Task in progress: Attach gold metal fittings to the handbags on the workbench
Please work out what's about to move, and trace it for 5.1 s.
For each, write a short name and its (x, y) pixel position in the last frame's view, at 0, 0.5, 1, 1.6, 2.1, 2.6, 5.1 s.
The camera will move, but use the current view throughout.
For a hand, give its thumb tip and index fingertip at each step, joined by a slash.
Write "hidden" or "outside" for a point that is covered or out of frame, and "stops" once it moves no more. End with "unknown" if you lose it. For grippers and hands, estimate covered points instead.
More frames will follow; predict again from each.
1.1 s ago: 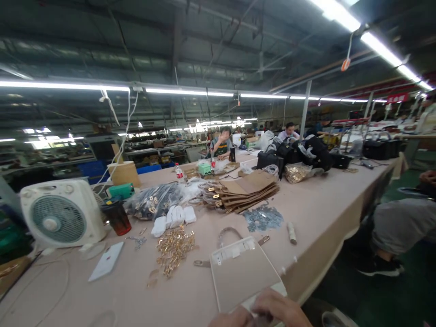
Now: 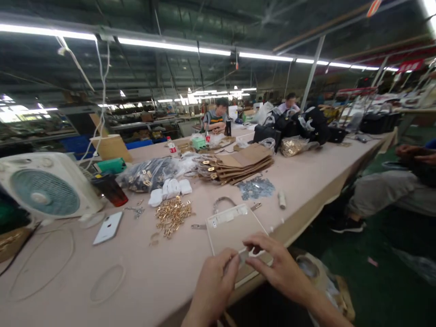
strip of tape with tan backing: (228, 318) hidden hidden (218, 313) (224, 294) hidden hidden
right hand: (248, 259)/(242, 247) (241, 264)/(240, 264) (250, 275)/(251, 281) (220, 216)/(221, 216) (212, 221)/(212, 224) (212, 225)/(210, 224) unknown

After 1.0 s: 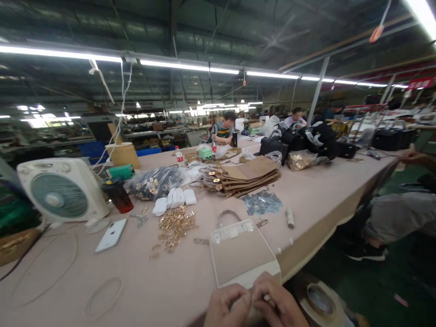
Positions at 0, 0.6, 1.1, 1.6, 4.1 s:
strip of tape with tan backing: hidden outside (226, 324) hidden hidden
right hand: (257, 304)/(257, 311) (225, 231)/(226, 232) (215, 236)/(216, 239) (216, 240)/(213, 238) unknown

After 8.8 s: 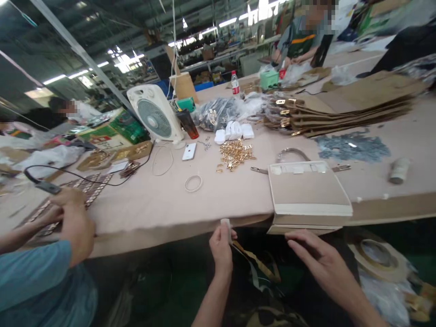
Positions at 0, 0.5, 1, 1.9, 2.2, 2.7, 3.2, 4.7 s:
brown handbag panel with cream backing and handle: (308, 193) (308, 193) (310, 193) (422, 237) outside (396, 254) (374, 244) (359, 215)
strip of tape with tan backing: (251, 260) (245, 247) (271, 260) hidden hidden hidden hidden hidden
left hand: (226, 222)/(233, 227) (217, 213)/(218, 218) (257, 211)/(245, 203) outside (392, 186)/(354, 138) (393, 173)/(364, 166) (340, 156)/(350, 173) (317, 155)/(337, 170)
right hand: (293, 245)/(288, 238) (279, 250)/(271, 242) (315, 210)/(321, 194) outside outside outside outside outside

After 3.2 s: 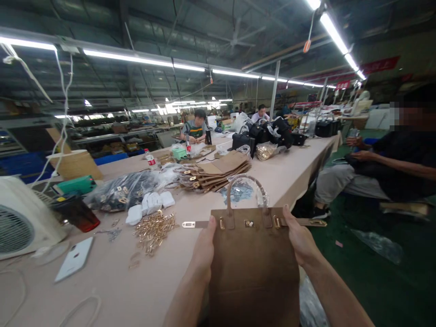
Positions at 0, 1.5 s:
brown handbag panel with cream backing and handle: (253, 271) (243, 251)
right hand: (283, 208)/(271, 210) (260, 199)/(254, 196)

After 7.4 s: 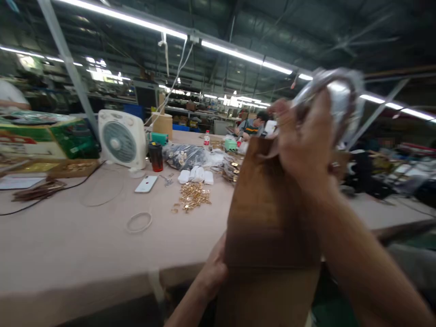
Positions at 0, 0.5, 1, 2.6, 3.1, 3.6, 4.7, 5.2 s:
brown handbag panel with cream backing and handle: (272, 236) (246, 248) (237, 254) (231, 256) (232, 249) (230, 257) stops
left hand: (231, 258)/(244, 232) (226, 254)/(224, 243) (220, 245)/(218, 238) (229, 244)/(231, 242) (227, 240)/(229, 242) (230, 235)/(230, 233) (227, 236)/(228, 230) (233, 222)/(233, 221)
right hand: (258, 133)/(258, 136) (232, 178)/(240, 178) (249, 205)/(248, 198) (183, 214)/(180, 213) (177, 211)/(176, 210) (214, 205)/(208, 203) (230, 223)/(229, 220) (245, 229)/(244, 223)

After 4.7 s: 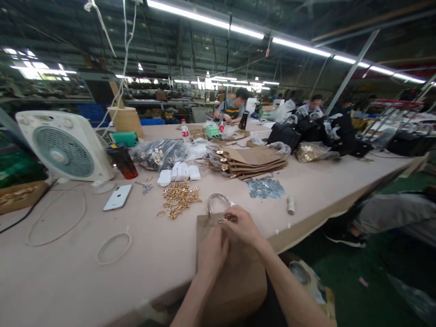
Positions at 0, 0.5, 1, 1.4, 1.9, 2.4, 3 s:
small gold metal fitting: (222, 221) (231, 218) (240, 216) (245, 214) (242, 216) (241, 216) (236, 216)
left hand: (224, 237)/(224, 229) (228, 218)/(228, 217) (251, 206)/(255, 207) (238, 229)/(228, 214) stops
right hand: (225, 222)/(222, 219) (243, 223)/(240, 217) (243, 220)/(238, 217) (241, 214)/(240, 211) (241, 215)/(239, 213) (240, 217)/(238, 213) (237, 217)/(235, 213)

